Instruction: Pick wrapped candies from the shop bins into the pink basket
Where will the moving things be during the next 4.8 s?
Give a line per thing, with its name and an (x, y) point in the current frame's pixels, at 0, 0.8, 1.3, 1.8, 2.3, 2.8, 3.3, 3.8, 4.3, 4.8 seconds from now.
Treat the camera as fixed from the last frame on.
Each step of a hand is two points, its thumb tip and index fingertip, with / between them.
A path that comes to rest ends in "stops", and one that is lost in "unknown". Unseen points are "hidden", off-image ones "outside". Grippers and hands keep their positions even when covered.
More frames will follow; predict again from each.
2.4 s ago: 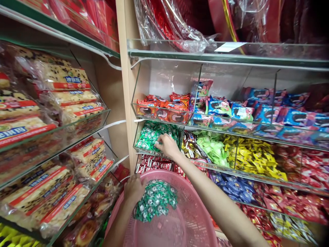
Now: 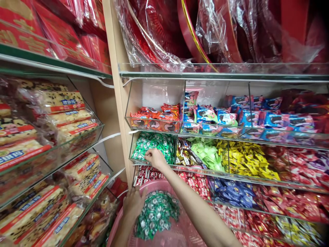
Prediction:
pink plastic basket: (162, 224) (163, 234) (165, 240) (165, 240) (166, 238) (167, 237) (163, 232) (161, 233) (163, 235) (162, 238)
green wrapped candy: (146, 156) (150, 156) (164, 198) (164, 198) (166, 194) hidden hidden hidden hidden hidden
green wrapped candy: hidden hidden hidden hidden hidden hidden hidden (146, 159) (154, 168) hidden
left hand: (146, 188)/(140, 189) (145, 188)/(141, 190) (151, 188)/(146, 190) (153, 188)/(146, 191) (154, 188)/(147, 189) (154, 187)/(148, 188) (148, 189)/(142, 190) (145, 189)/(139, 190) (145, 190)/(139, 191) (148, 190)/(142, 192)
right hand: (146, 156)/(145, 157) (154, 159)/(155, 162) (166, 197)/(168, 199) (165, 196)/(167, 199) (166, 191)/(168, 192) (171, 186)/(168, 187) (152, 158)/(149, 155) (146, 160)/(147, 161) (157, 170)/(158, 174) (171, 201)/(170, 204)

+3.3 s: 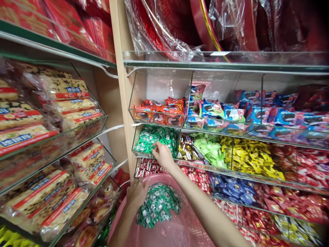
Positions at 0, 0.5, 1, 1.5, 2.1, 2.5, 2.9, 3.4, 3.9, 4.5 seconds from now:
green wrapped candy: hidden (147, 151) (155, 160) hidden hidden hidden hidden hidden hidden hidden
green wrapped candy: hidden hidden hidden hidden hidden hidden (143, 148) (152, 155) (165, 191) hidden
left hand: (149, 180)/(143, 181) (146, 180)/(140, 181) (146, 181)/(140, 181) (149, 181)/(143, 182) (150, 180)/(144, 181) (145, 180)/(140, 180) (142, 181)/(137, 181) (142, 181)/(137, 182) (147, 181)/(142, 183) (148, 181)/(143, 183)
right hand: (154, 150)/(151, 148) (148, 152)/(149, 153) (158, 162)/(159, 166) (171, 192)/(169, 195) (171, 194)/(169, 195) (151, 153)/(152, 156) (142, 150)/(146, 152) (154, 155)/(160, 161) (166, 194)/(171, 197) (170, 191)/(174, 196)

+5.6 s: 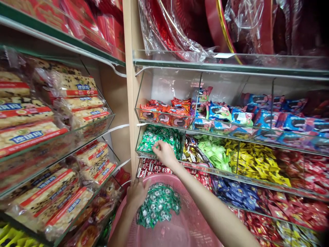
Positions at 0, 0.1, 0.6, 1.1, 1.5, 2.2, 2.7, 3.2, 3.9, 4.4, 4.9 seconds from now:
pink plastic basket: (163, 220) (163, 219) (161, 220) (163, 226) (164, 219) (161, 203) (159, 193) (161, 213) (164, 225) (165, 225) (166, 213)
green wrapped candy: hidden hidden (151, 145) (164, 182) hidden hidden hidden hidden hidden hidden hidden
green wrapped candy: hidden hidden hidden hidden hidden hidden hidden (156, 150) (178, 203) hidden hidden
left hand: (149, 180)/(143, 180) (147, 180)/(141, 180) (144, 181)/(139, 183) (148, 181)/(142, 182) (149, 181)/(143, 181) (145, 180)/(140, 180) (142, 181)/(138, 181) (146, 180)/(142, 181) (150, 180)/(146, 181) (152, 181)/(149, 181) (151, 183)/(149, 180)
right hand: (153, 148)/(153, 151) (151, 145)/(152, 149) (149, 142)/(153, 147) (168, 184)/(169, 191) (172, 186)/(172, 189) (158, 148)/(155, 148) (154, 142)/(154, 133) (157, 154)/(157, 142) (184, 211)/(173, 196) (187, 225)/(175, 222) (177, 220)/(175, 222)

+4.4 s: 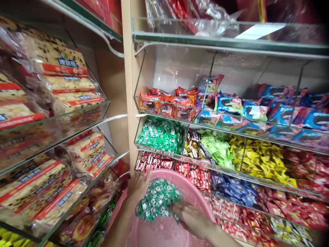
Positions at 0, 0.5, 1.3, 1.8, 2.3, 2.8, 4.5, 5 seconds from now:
pink plastic basket: (162, 217) (163, 206) (163, 207) (162, 207) (158, 205) (158, 209) (161, 227) (162, 216)
left hand: (150, 174)/(147, 174) (149, 176)/(148, 173) (148, 179)/(145, 176) (146, 177)/(142, 177) (141, 177)/(138, 176) (142, 176)/(138, 176) (151, 176)/(144, 179) (152, 178)/(144, 178)
right hand: (184, 218)/(171, 214) (174, 212)/(172, 214) (177, 225)/(170, 226) (164, 159)/(161, 163) (155, 132)/(159, 135) (159, 127)/(160, 131) (175, 213)/(177, 215) (174, 201)/(178, 207)

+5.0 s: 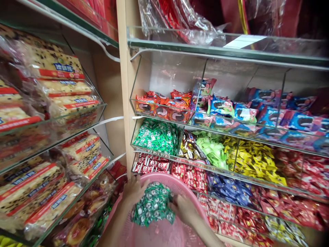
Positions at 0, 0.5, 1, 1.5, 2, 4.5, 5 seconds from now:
pink plastic basket: (158, 218) (158, 212) (156, 222) (156, 226) (156, 226) (158, 226) (159, 221)
green wrapped candy: hidden hidden (150, 144) (168, 196) hidden hidden hidden
right hand: (170, 203)/(174, 209) (145, 142)/(152, 141) (150, 143)/(156, 143) (170, 212)/(170, 208) (172, 212)/(170, 211) (175, 208)/(172, 211) (161, 191)/(166, 192)

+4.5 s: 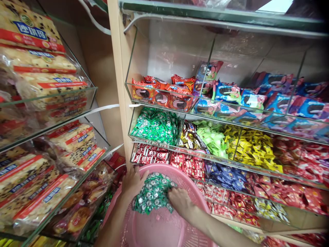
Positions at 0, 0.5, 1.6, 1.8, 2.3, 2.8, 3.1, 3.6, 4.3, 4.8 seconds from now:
pink plastic basket: (157, 212) (158, 207) (155, 206) (154, 209) (154, 208) (154, 209) (154, 209) (155, 206) (155, 199) (154, 209)
left hand: (147, 171)/(139, 169) (145, 171)/(139, 170) (139, 172)/(132, 169) (140, 171)/(132, 168) (143, 170)/(136, 167) (144, 169)/(137, 169) (145, 170)/(138, 169) (144, 169)/(137, 169) (140, 171)/(133, 168) (139, 171)/(132, 170)
right hand: (174, 195)/(170, 198) (160, 180)/(165, 181) (147, 128)/(147, 125) (148, 135)/(148, 131) (170, 194)/(168, 191) (171, 196)/(169, 196) (171, 196)/(169, 198) (168, 194)/(168, 192) (147, 128)/(139, 124) (148, 133)/(143, 128)

